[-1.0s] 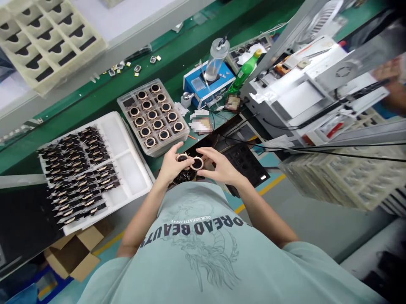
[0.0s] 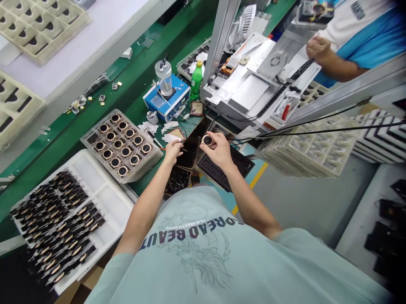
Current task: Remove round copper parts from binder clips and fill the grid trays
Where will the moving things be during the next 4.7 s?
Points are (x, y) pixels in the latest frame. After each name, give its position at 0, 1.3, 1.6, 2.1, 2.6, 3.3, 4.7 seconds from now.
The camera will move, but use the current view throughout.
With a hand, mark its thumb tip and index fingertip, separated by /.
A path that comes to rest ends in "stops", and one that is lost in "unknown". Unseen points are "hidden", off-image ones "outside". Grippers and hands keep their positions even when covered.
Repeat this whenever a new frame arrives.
round copper part: (207, 140) (127, 202) (132, 203) (135, 204) (136, 204) (126, 191) (96, 155)
left hand: (184, 145)/(180, 141) (124, 208)/(134, 208) (127, 210)/(138, 211) (129, 210)/(139, 213) (129, 207)/(139, 209) (127, 194)/(132, 197) (97, 224)/(109, 222)
right hand: (201, 145)/(204, 133) (138, 203)/(130, 198) (143, 202)/(136, 198) (148, 205)/(140, 200) (147, 208)/(139, 201) (136, 199)/(127, 194) (97, 155)/(101, 154)

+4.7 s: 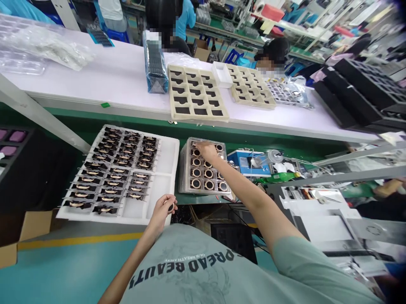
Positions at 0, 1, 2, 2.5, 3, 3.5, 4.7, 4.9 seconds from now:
beige grid tray: (197, 93) (193, 101) (205, 67) (297, 133) (212, 166) (212, 164) stops
round copper part: hidden (170, 140) (174, 121) (167, 143) (180, 201) (190, 198) (201, 183) (199, 183)
left hand: (177, 196)/(175, 202) (170, 127)/(172, 134) (166, 111)/(171, 117) (165, 133)/(167, 137) (180, 191)/(181, 192) (188, 189)/(190, 188) (139, 201)/(142, 197) (139, 198)/(142, 199)
right hand: (198, 146)/(196, 147) (194, 121)/(187, 121) (222, 80)/(216, 76) (358, 185)/(343, 171) (212, 192)/(202, 189) (209, 193)/(205, 186) (204, 182)/(201, 180) (201, 186)/(198, 184)

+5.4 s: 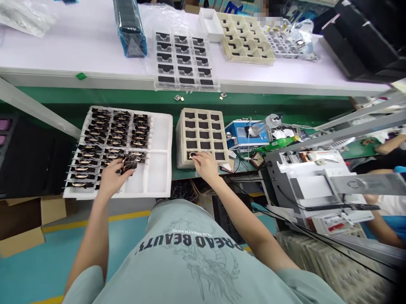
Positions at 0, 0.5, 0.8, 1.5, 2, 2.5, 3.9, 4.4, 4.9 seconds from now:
round copper part: (132, 162) (205, 165) (227, 168) (228, 176) (202, 164) hidden (243, 181) (279, 186) (241, 165)
round copper part: (127, 166) (199, 160) (214, 165) (216, 170) (191, 162) (207, 180) (232, 174) (241, 172) (206, 189)
black binder clips: (129, 164) (209, 164) (238, 169) (230, 172) (203, 163) (222, 182) hidden hidden hidden
left hand: (135, 170)/(132, 169) (207, 166)/(205, 166) (226, 168)/(219, 161) (230, 175)/(222, 168) (205, 167)/(196, 161) (214, 190)/(210, 173) (243, 179)/(237, 176) (248, 175)/(244, 171) (213, 187)/(209, 183)
right hand: (194, 158)/(191, 158) (210, 168)/(203, 171) (234, 174)/(223, 179) (214, 189)/(213, 195) (203, 188)/(205, 184) (226, 173)/(217, 174) (240, 184)/(242, 175) (288, 189)/(277, 183) (242, 165)/(240, 164)

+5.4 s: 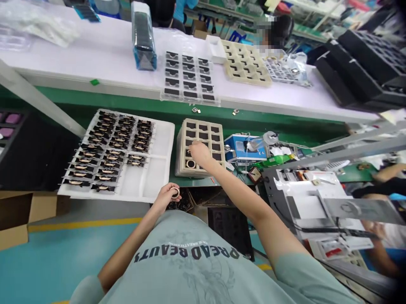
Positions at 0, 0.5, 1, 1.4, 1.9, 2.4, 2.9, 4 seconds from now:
round copper part: (174, 193) (172, 182) (185, 176) (194, 142) (191, 144) (194, 138) stops
round copper part: hidden hidden hidden hidden (136, 156) (196, 173) (214, 181) (198, 197)
round copper part: hidden hidden hidden hidden (130, 159) (182, 170) (204, 176) (191, 189)
black binder clips: (136, 160) (136, 160) (136, 160) (137, 162) (135, 157) (187, 171) (202, 181) (189, 189)
left hand: (179, 191)/(179, 189) (177, 181)/(176, 178) (186, 170)/(188, 175) (133, 167)/(137, 164) (135, 163)/(137, 163) (190, 171)/(189, 171) (215, 182)/(206, 177) (200, 198)/(194, 185)
right hand: (194, 150)/(191, 154) (192, 155)/(189, 154) (189, 178)/(184, 176) (195, 139)/(193, 139) (191, 147)/(188, 147) (193, 177)/(190, 181) (206, 200)/(207, 195) (204, 188)/(199, 189)

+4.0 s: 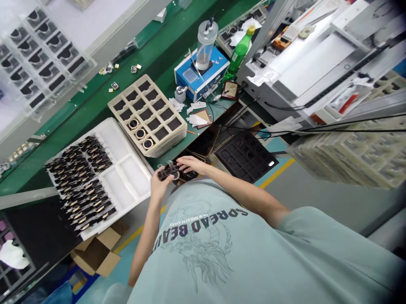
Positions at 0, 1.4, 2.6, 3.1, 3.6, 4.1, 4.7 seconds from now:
round copper part: (174, 174) (167, 159) (233, 128) (168, 132) (163, 139) (162, 136) (162, 136)
round copper part: (164, 174) (151, 167) (201, 133) (166, 175) (156, 177) (151, 167) (152, 130)
black binder clips: hidden hidden hidden hidden hidden (88, 179) (98, 176)
left hand: (175, 175)/(166, 167) (162, 162)/(158, 156) (209, 130)/(205, 130) (172, 167)/(172, 168) (161, 169)/(162, 170) (149, 161)/(152, 158) (106, 178)/(103, 171)
right hand: (176, 161)/(176, 164) (169, 169)/(163, 152) (237, 121)/(233, 125) (163, 131)/(162, 130) (163, 144)/(160, 142) (160, 166)/(148, 161) (152, 129)/(151, 130)

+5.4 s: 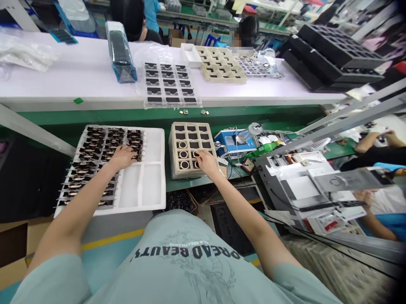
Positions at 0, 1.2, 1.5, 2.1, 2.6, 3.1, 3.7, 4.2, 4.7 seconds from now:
round copper part: hidden (211, 169) (221, 178) (208, 188) (212, 204) (201, 208) (227, 190) (265, 181) (233, 166)
round copper part: hidden (201, 169) (210, 176) (197, 184) (201, 193) (191, 201) (217, 184) (233, 177) (218, 194)
black binder clips: (133, 155) (215, 171) (222, 178) (211, 185) (214, 191) (215, 188) hidden hidden hidden
left hand: (135, 160)/(136, 159) (214, 174)/(204, 169) (222, 182)/(213, 177) (207, 192)/(197, 179) (211, 203)/(203, 186) (201, 207)/(194, 189) (228, 189)/(220, 183) (241, 182)/(235, 177) (227, 189)/(220, 191)
right hand: (198, 157)/(193, 153) (210, 194)/(210, 187) (203, 194)/(207, 204) (213, 185)/(207, 181) (213, 186)/(208, 179) (206, 190)/(203, 188) (223, 193)/(221, 184) (265, 180)/(263, 176) (235, 160)/(229, 159)

